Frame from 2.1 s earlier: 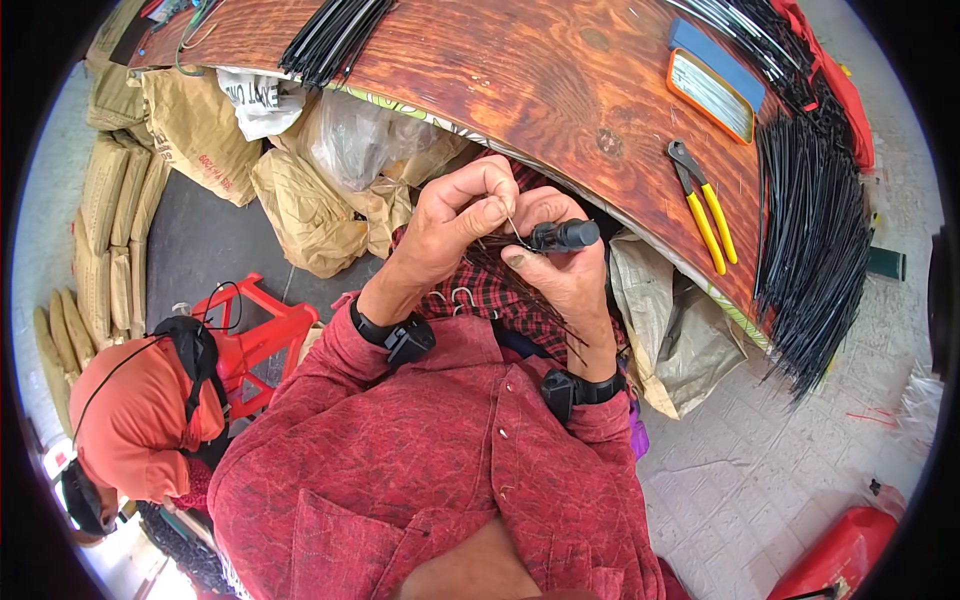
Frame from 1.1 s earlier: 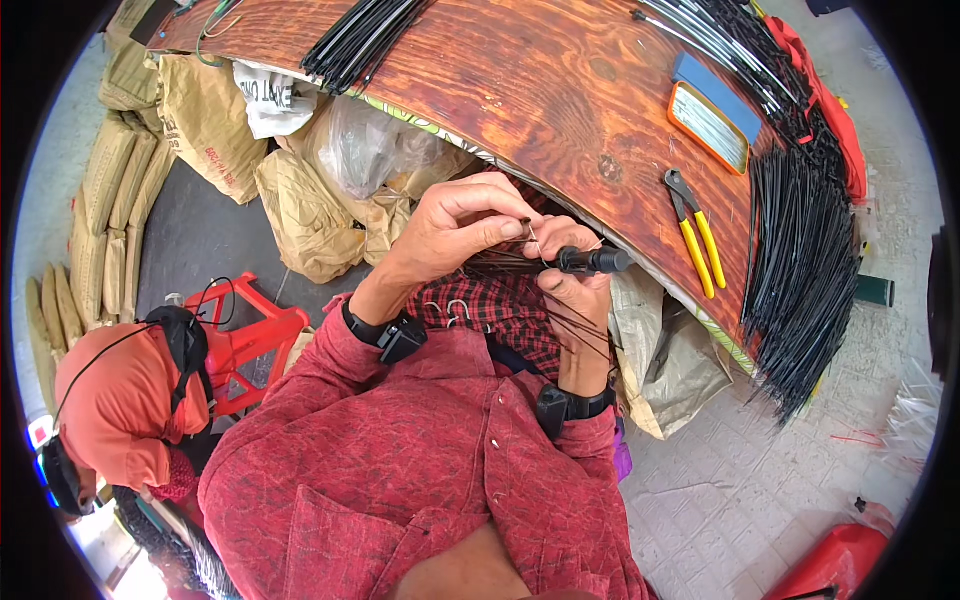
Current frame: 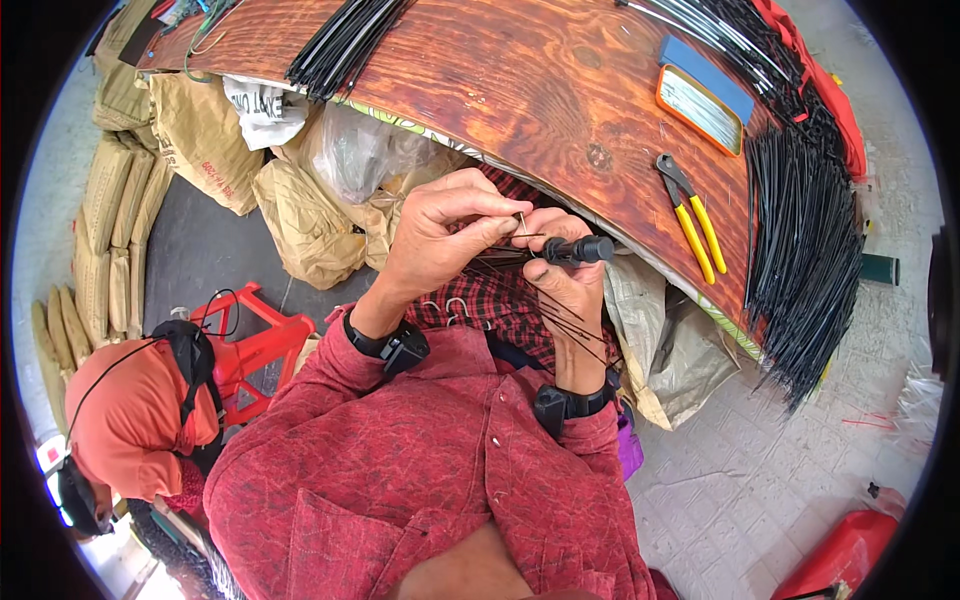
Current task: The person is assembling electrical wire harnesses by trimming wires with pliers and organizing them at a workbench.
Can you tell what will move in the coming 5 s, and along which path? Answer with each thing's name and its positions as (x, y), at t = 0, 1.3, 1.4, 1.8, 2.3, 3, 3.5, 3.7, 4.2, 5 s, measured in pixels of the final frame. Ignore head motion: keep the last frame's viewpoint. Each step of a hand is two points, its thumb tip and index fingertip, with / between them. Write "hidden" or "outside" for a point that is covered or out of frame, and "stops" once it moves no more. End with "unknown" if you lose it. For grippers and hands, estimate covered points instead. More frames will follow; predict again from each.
black umbrella shaft with wired ribs: (549, 252) (548, 246) (548, 247) (549, 249) (530, 239) (526, 228) (522, 225) (507, 236) (499, 224) (476, 222)
left hand: (506, 224)/(519, 207) (505, 220)/(514, 197) (505, 221)/(516, 200) (508, 224)/(519, 204) (495, 213)/(508, 191) (493, 207)/(505, 186) (489, 217)/(502, 205) (481, 222)/(486, 214) (475, 212)/(483, 213) (454, 198)/(470, 203)
right hand: (524, 275)/(537, 245) (514, 263)/(535, 237) (515, 264)/(536, 237) (518, 266)/(538, 238) (493, 250)/(518, 233) (496, 238)/(517, 219) (487, 241)/(506, 215) (483, 260)/(496, 224) (496, 247)/(516, 228) (464, 249)/(489, 228)

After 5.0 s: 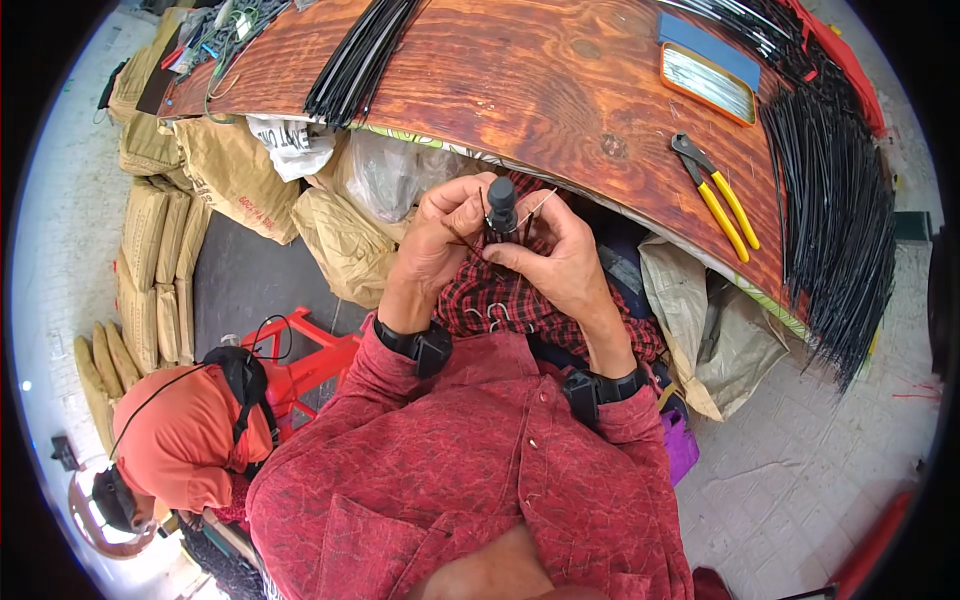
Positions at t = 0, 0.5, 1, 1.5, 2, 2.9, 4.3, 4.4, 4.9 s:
black umbrella shaft with wired ribs: (501, 225) (496, 209) (496, 195) (501, 195) (514, 195) (506, 184) (478, 203) (478, 203) (463, 203)
left hand: (474, 204)/(491, 208) (479, 192)/(479, 190) (473, 175)/(482, 168) (481, 180)/(484, 162) (500, 190)/(501, 178) (494, 187)/(500, 164) (479, 222)/(477, 185) (479, 223)/(477, 185) (445, 197)/(454, 174)
right hand: (495, 253)/(516, 230) (498, 237)/(520, 234) (500, 221)/(517, 223) (515, 216)/(518, 201) (527, 199)/(537, 189) (519, 193)/(526, 189) (505, 208)/(498, 204) (507, 208)/(498, 204) (486, 215)/(489, 205)

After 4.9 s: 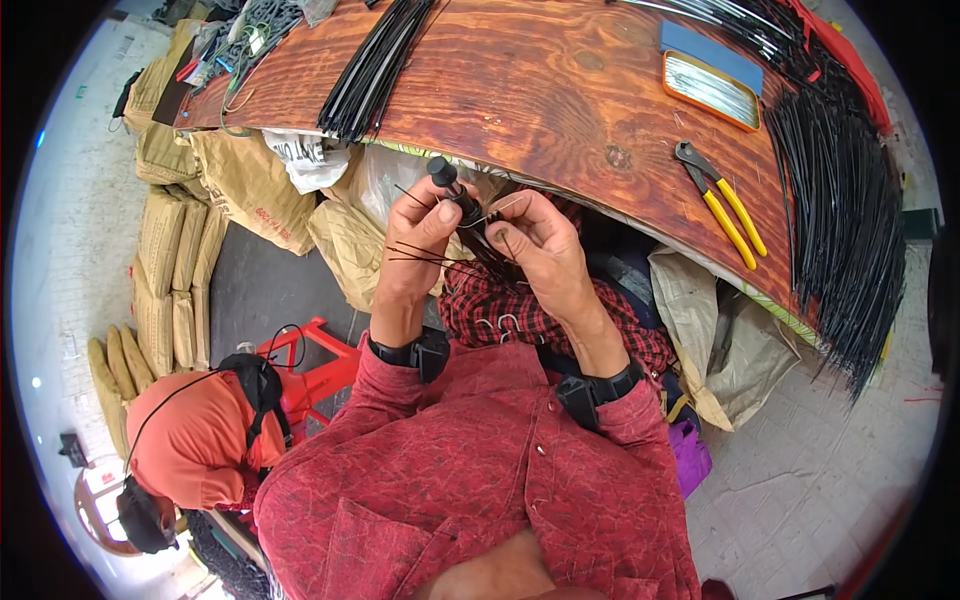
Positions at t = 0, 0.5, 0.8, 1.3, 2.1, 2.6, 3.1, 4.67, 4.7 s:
left hand: (451, 211)/(461, 189) (455, 202)/(462, 186) (458, 207)/(447, 195) (451, 210)/(463, 188) (453, 196)/(463, 186) (463, 209)/(457, 186) (487, 219)/(463, 171) (477, 214)/(461, 192) (477, 213)/(462, 191)

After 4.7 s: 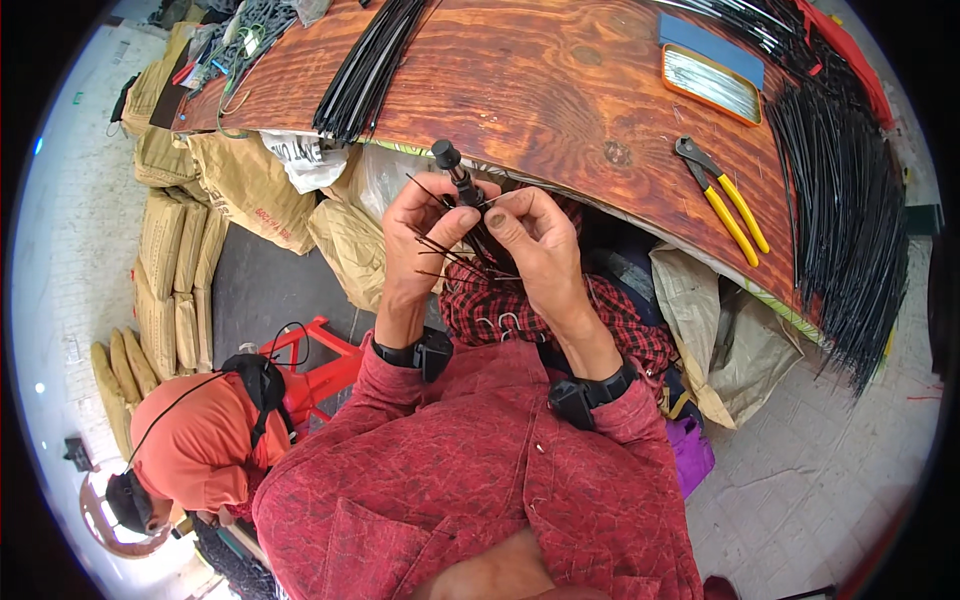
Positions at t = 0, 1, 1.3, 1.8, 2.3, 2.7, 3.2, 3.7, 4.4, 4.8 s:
black umbrella shaft with wired ribs: (473, 206) (473, 216) (495, 198) (530, 198) (536, 193) (537, 197) (525, 190) (537, 190) stops
left hand: (474, 212)/(458, 190) (470, 226)/(460, 197) (495, 209)/(482, 182) (522, 222)/(519, 180) (525, 205)/(529, 173) (519, 222)/(522, 185) (510, 206)/(511, 175) (525, 208)/(528, 167) (514, 210)/(516, 174) (526, 213)/(517, 173)
right hand: (492, 211)/(495, 214) (495, 216)/(499, 215) (513, 214)/(517, 203) (544, 209)/(544, 203) (548, 208)/(550, 203) (546, 213)/(546, 203) (538, 207)/(535, 197) (536, 215)/(538, 186) (528, 217)/(529, 193) (535, 216)/(529, 189)

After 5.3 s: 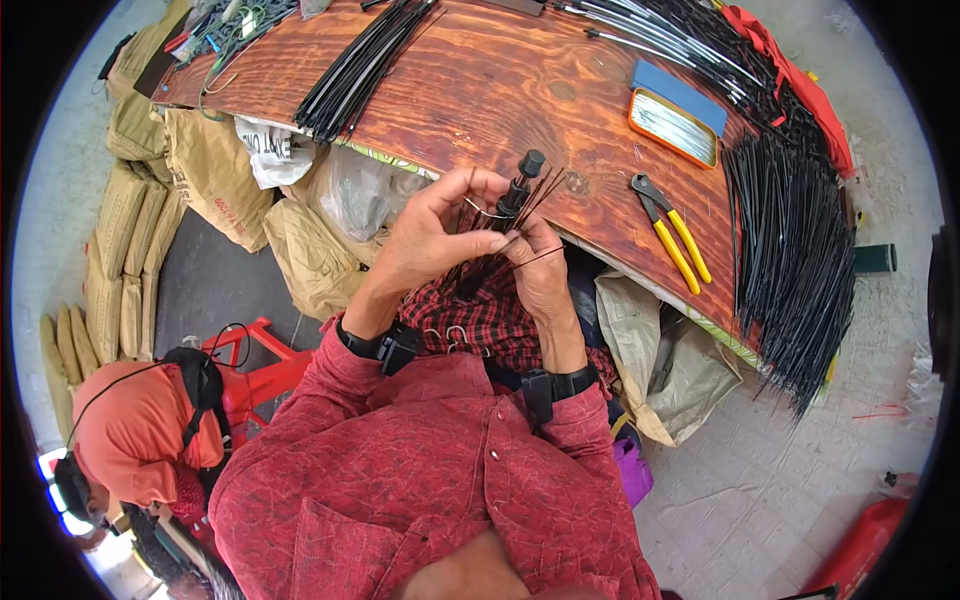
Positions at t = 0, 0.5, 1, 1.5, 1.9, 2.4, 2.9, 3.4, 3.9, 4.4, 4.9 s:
black umbrella shaft with wired ribs: (506, 211) (474, 241) (464, 238) (464, 228) (478, 215) (461, 226) (455, 228) (458, 232) (448, 230) (430, 232) (432, 238)
left hand: (496, 240)/(504, 187) (460, 249)/(482, 216) (459, 248)/(476, 215) (465, 233)/(468, 196) (480, 208)/(473, 188) (463, 223)/(464, 190) (455, 227)/(455, 199) (457, 229)/(463, 195) (444, 231)/(454, 192) (421, 234)/(427, 190) (425, 243)/(433, 202)
right hand: (507, 234)/(496, 207) (488, 254)/(465, 239) (482, 244)/(479, 233) (507, 228)/(487, 230) (499, 218)/(516, 212) (481, 236)/(479, 233) (472, 242)/(473, 238) (473, 251)/(477, 248) (463, 263)/(472, 241) (464, 274)/(470, 258) (466, 274)/(472, 267)

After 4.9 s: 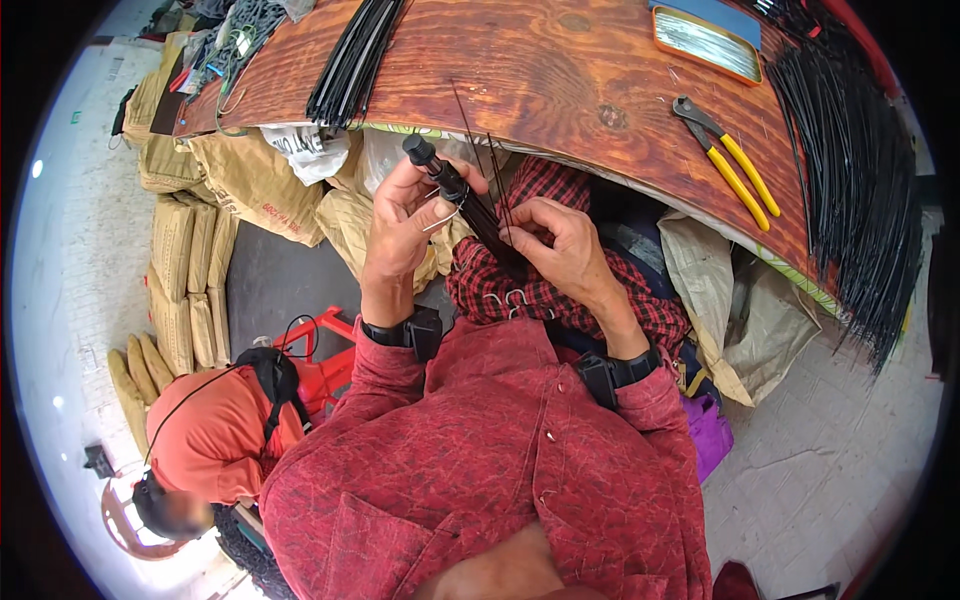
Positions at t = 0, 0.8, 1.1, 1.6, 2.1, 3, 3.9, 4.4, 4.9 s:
black umbrella shaft with wired ribs: (465, 201) (475, 202) (477, 202) (469, 206) (468, 218) (474, 220) (476, 196) (481, 197) (484, 195)
left hand: (451, 208)/(457, 164) (463, 209)/(465, 168) (470, 209)/(462, 170) (460, 214)/(457, 173) (457, 223)/(456, 180) (470, 245)/(477, 198) (487, 206)/(458, 174) (494, 218)/(469, 184) (496, 215)/(474, 184)
right hand: (512, 233)/(517, 225) (514, 237)/(518, 230) (519, 233)/(520, 230) (514, 238)/(520, 232) (513, 241)/(509, 231) (510, 237)/(520, 245) (526, 229)/(514, 199) (501, 216)/(522, 199) (511, 214)/(529, 203)

